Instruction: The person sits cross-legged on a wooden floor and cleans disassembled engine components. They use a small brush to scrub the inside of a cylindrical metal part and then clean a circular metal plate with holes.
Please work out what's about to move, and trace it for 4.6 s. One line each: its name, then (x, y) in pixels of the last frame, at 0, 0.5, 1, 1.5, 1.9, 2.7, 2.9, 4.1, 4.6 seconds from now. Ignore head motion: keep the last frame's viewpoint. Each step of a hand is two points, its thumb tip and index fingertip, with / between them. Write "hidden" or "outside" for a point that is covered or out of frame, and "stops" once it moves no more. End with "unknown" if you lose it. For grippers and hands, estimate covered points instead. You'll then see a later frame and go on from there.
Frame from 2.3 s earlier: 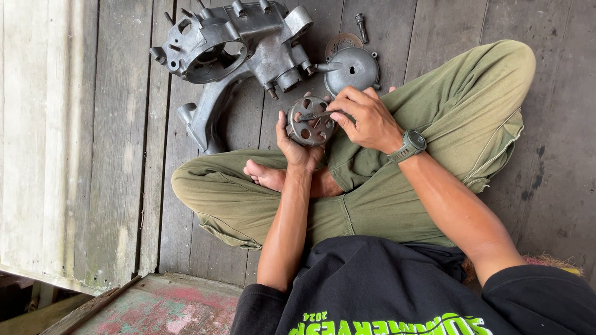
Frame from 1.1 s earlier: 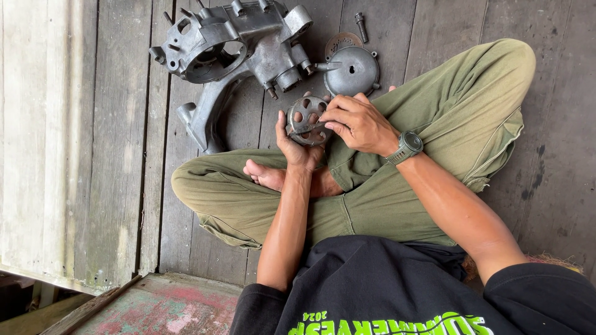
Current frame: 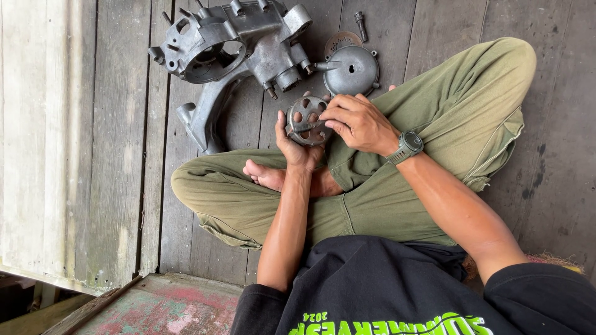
round perforated metal clutch basket: (310, 121) (312, 120) (319, 125) (319, 129) (324, 132) (327, 129) (322, 128) (326, 118) (327, 116)
small dark cleaning brush: (318, 125) (321, 116) (327, 119) (331, 124) (334, 126) (337, 121) (335, 125) (343, 104) (345, 101)
left hand: (279, 110)/(297, 117) (276, 98)/(300, 100) (284, 105)/(307, 113) (283, 110)/(316, 99) (289, 112)/(322, 103) (291, 104)/(316, 112) (287, 104)/(314, 111) (291, 100)/(322, 89) (293, 89)/(319, 96)
right hand: (325, 121)/(321, 121) (329, 114)/(325, 113) (333, 119)/(332, 117) (337, 125)/(337, 124) (342, 129)/(341, 127) (345, 123)/(341, 121) (341, 128)/(339, 125) (353, 106)/(350, 103) (352, 104)/(349, 102)

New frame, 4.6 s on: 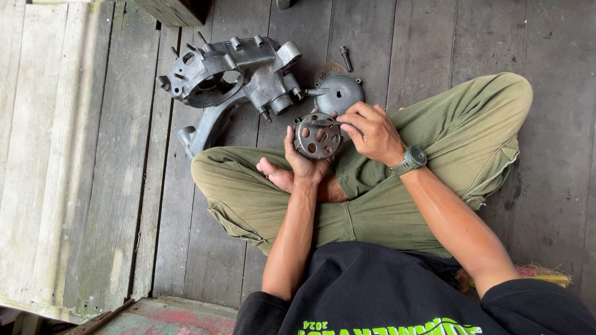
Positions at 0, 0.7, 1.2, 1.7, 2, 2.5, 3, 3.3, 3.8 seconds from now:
small dark cleaning brush: (334, 123) (328, 139) (329, 135) (333, 128) (332, 127) (329, 131) (328, 134) (335, 124) (336, 125)
left hand: (285, 111)/(310, 118) (289, 124)/(308, 128) (289, 125)/(309, 126) (289, 122)/(316, 108) (290, 122)/(317, 108) (287, 119)/(316, 108) (288, 119)/(313, 110) (287, 124)/(315, 106) (285, 127)/(311, 106)
right hand: (341, 125)/(338, 123) (334, 136)/(330, 136) (335, 135)/(331, 133) (339, 128)/(336, 126) (338, 128)/(335, 125) (334, 133)/(331, 131) (334, 137)/(329, 134) (342, 126)/(337, 123) (343, 128)/(341, 127)

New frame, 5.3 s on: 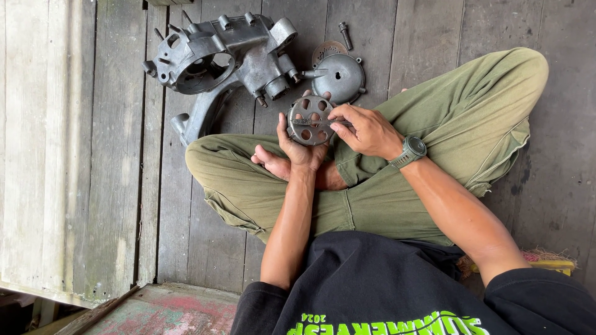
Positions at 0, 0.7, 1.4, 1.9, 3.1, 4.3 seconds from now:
small dark cleaning brush: (325, 122) (331, 110) (324, 125) (325, 120) (326, 120) (332, 109)
right hand: (333, 125)/(329, 117) (340, 115)/(335, 106) (333, 128)/(328, 121) (333, 125)/(328, 116) (334, 125)/(329, 117) (339, 114)/(335, 106)

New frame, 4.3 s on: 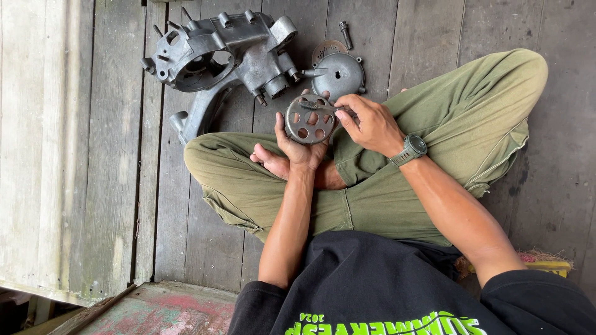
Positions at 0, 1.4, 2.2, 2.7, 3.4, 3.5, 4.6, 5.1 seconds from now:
small dark cleaning brush: (332, 108) (327, 117) (327, 119) (329, 114) (332, 110) (325, 122) (331, 111) (335, 103)
right hand: (340, 113)/(335, 105) (334, 121)/(329, 113) (335, 121)/(329, 115) (337, 118)/(332, 110) (340, 113)/(334, 105) (333, 125)/(329, 117) (336, 115)/(333, 106) (341, 110)/(339, 100)

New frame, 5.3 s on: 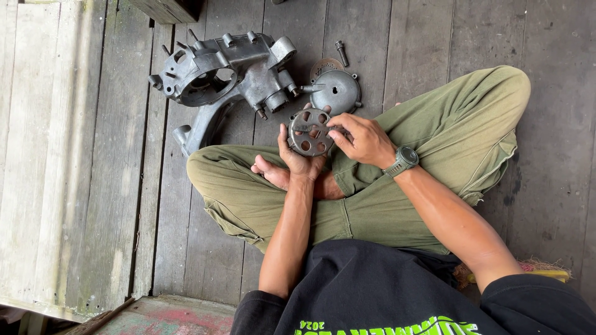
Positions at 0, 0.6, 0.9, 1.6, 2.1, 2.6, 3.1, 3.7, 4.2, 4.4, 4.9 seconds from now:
small dark cleaning brush: (325, 128) (328, 120) (323, 130) (331, 116) (329, 122) (327, 124) (330, 118) (336, 109) stops
right hand: (332, 130)/(328, 122) (335, 126)/(332, 118) (329, 133)/(325, 126) (338, 123)/(336, 115) (335, 125)/(331, 117) (330, 130)/(326, 120) (333, 123)/(331, 113) (343, 115)/(342, 109) stops

